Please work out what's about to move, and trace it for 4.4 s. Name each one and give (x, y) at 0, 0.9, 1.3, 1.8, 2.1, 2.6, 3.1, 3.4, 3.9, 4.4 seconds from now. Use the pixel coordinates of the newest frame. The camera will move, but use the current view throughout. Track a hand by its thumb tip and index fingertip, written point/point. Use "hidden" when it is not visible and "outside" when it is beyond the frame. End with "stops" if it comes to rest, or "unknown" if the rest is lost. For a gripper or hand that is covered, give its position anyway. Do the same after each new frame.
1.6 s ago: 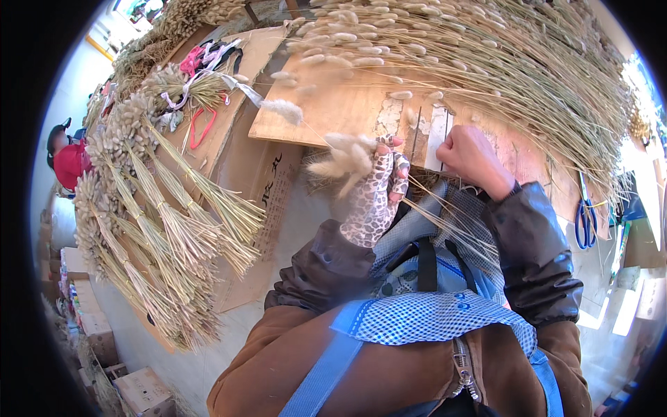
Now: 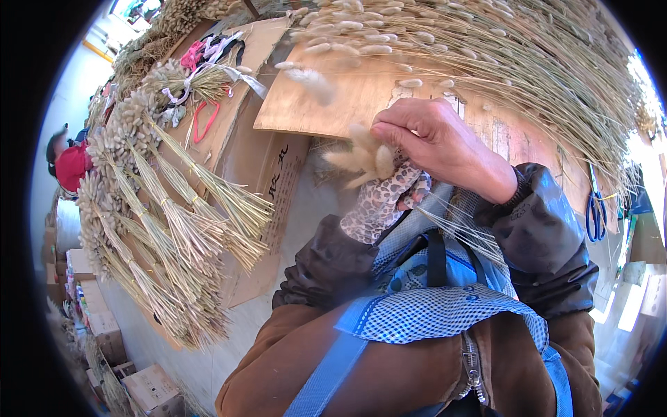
small bunch of dried bunny tail grass: (373, 162) (407, 137) (418, 133) (417, 154) (409, 153) (420, 161) (413, 188) (422, 165) (433, 167) (439, 162)
left hand: (417, 169)/(425, 171) (439, 145)/(454, 147) (458, 139)/(478, 152) (461, 154)/(473, 162) (467, 162)/(474, 172) (469, 159)/(479, 174) (469, 175)/(475, 186) (454, 170)/(472, 176) (449, 166)/(472, 171) (454, 161)/(476, 163)
right hand: (382, 131)/(388, 136) (406, 92)/(423, 95) (362, 75)/(392, 83) (393, 140)/(410, 133) (401, 155)/(418, 151) (383, 140)/(398, 122) (383, 176)/(396, 166) (408, 139)/(409, 122) (449, 204)/(442, 182) (428, 218)/(442, 206)

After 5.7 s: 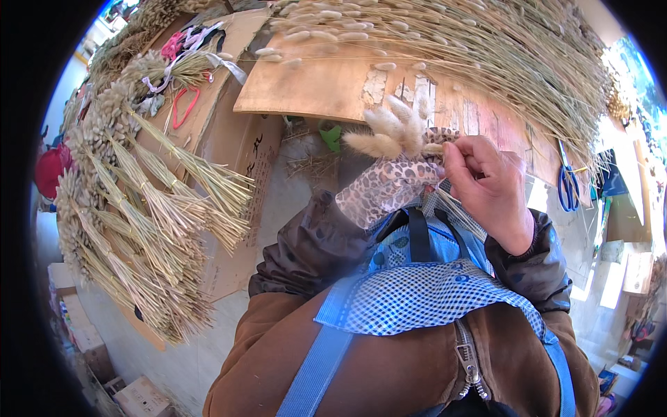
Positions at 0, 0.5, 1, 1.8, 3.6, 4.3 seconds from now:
small bunch of dried bunny tail grass: (401, 138) (391, 131) (380, 125) (373, 128) (398, 127) (398, 122)
left hand: (431, 177)/(438, 166) (415, 133)/(446, 140) (413, 128)/(431, 129) (402, 128)/(417, 125) (427, 133)/(440, 124) (428, 118)/(448, 122)
right hand: (447, 152)/(453, 152) (462, 143)/(463, 151) (464, 162)/(464, 155) (427, 174)/(429, 172) unknown

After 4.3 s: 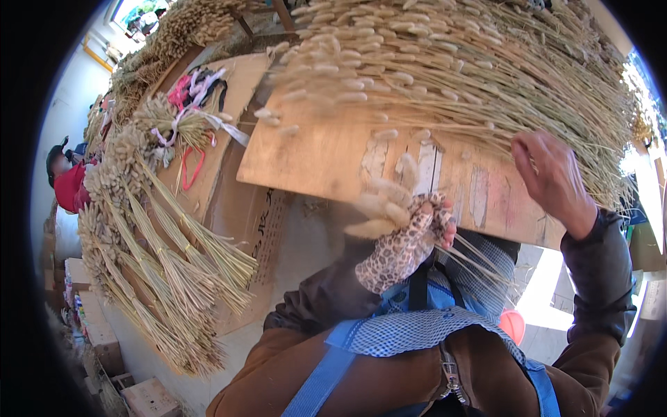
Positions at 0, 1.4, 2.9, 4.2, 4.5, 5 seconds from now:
small bunch of dried bunny tail grass: (394, 208) (378, 200) (422, 121) (456, 117) (465, 121) (426, 150)
left hand: (426, 206)/(449, 205) (401, 195)/(413, 198) (446, 123)/(458, 126) (474, 123)/(480, 128) (479, 126)/(489, 133) (435, 157)/(444, 160)
right hand: (519, 151)/(521, 142) (497, 190)/(504, 184) (564, 84)/(580, 92) unknown

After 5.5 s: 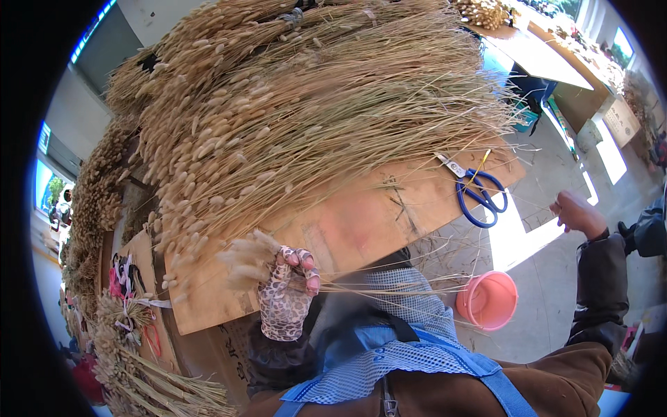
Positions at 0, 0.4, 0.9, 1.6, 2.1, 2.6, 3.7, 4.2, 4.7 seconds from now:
small bunch of dried bunny tail grass: (258, 263) (252, 275) (252, 267) (241, 292) (235, 290) (236, 293) (254, 308) (249, 310) (245, 310)
left hand: (275, 258)/(290, 260) (269, 273)/(280, 273) (263, 266)/(274, 268) (264, 283)/(271, 272) (248, 285)/(254, 281) (249, 285)/(256, 280) (267, 298)/(274, 294) (262, 301)/(269, 293) (254, 297)/(260, 293)
right hand: (557, 209)/(562, 218) (400, 96)/(407, 92) (373, 143)/(376, 134) (210, 253)/(216, 249) (331, 132)/(331, 125) (378, 105)/(373, 101) (369, 205)/(368, 201) (324, 218)/(322, 214) (283, 213)/(280, 212)

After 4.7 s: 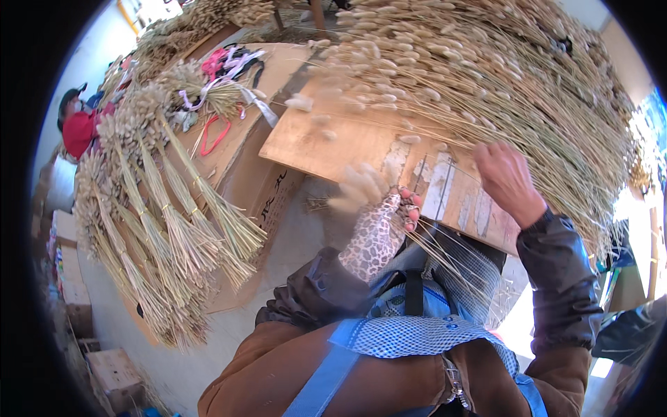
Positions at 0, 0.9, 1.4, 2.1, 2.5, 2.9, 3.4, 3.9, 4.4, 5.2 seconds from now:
small bunch of dried bunny tail grass: (370, 193) (345, 178) (349, 171) (336, 169) (296, 161) (287, 148) (263, 135) (257, 121) (253, 119) (252, 115)
left hand: (392, 191)/(403, 194) (373, 170)/(387, 165) (376, 166)/(388, 160) (349, 165)/(361, 157) (311, 156)/(320, 148) (297, 146)/(307, 136) (263, 133)/(267, 122) (267, 112)/(282, 105) (272, 131)/(279, 118) (253, 106)/(272, 104)
right hand: (485, 160)/(486, 158) (519, 249)/(518, 243) (517, 248)/(517, 244) (514, 245)/(515, 232) (586, 234)/(588, 220) (628, 275)/(633, 260) (556, 332)/(563, 327) (556, 338)/(561, 333) (526, 322)/(527, 322) (504, 312)/(501, 307)

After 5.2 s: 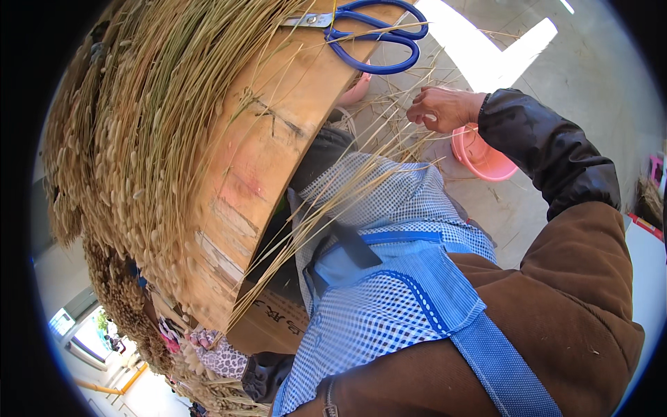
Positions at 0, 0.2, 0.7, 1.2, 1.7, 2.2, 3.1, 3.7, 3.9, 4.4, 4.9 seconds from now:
small bunch of dried bunny tail grass: (198, 349) (198, 350) (202, 353) (206, 351) (209, 343) (211, 347) (216, 339) (218, 331) (214, 331) (212, 349) (210, 353)
single bunny tail grass stalk: hidden hidden hidden hidden hidden hidden hidden hidden hidden (205, 243) (194, 284)
left hand: (193, 345)/(190, 339) (191, 342)/(187, 332) (203, 346)/(195, 332) (205, 342)/(200, 332) (214, 333)/(205, 325) (213, 336)/(208, 328) (206, 326)/(202, 323) (211, 320)/(206, 314) (205, 320)/(200, 312) (204, 339)/(195, 330) (202, 344)/(196, 331)
right hand: (430, 121)/(422, 121) (432, 125)/(419, 124) (429, 128)/(420, 124) (413, 123)/(420, 122) (413, 115)/(422, 118) (466, 100)/(462, 96) (486, 121)/(488, 113) (168, 192)/(165, 194) (165, 167)/(157, 174) (194, 175)/(183, 183) (195, 176)/(189, 181)

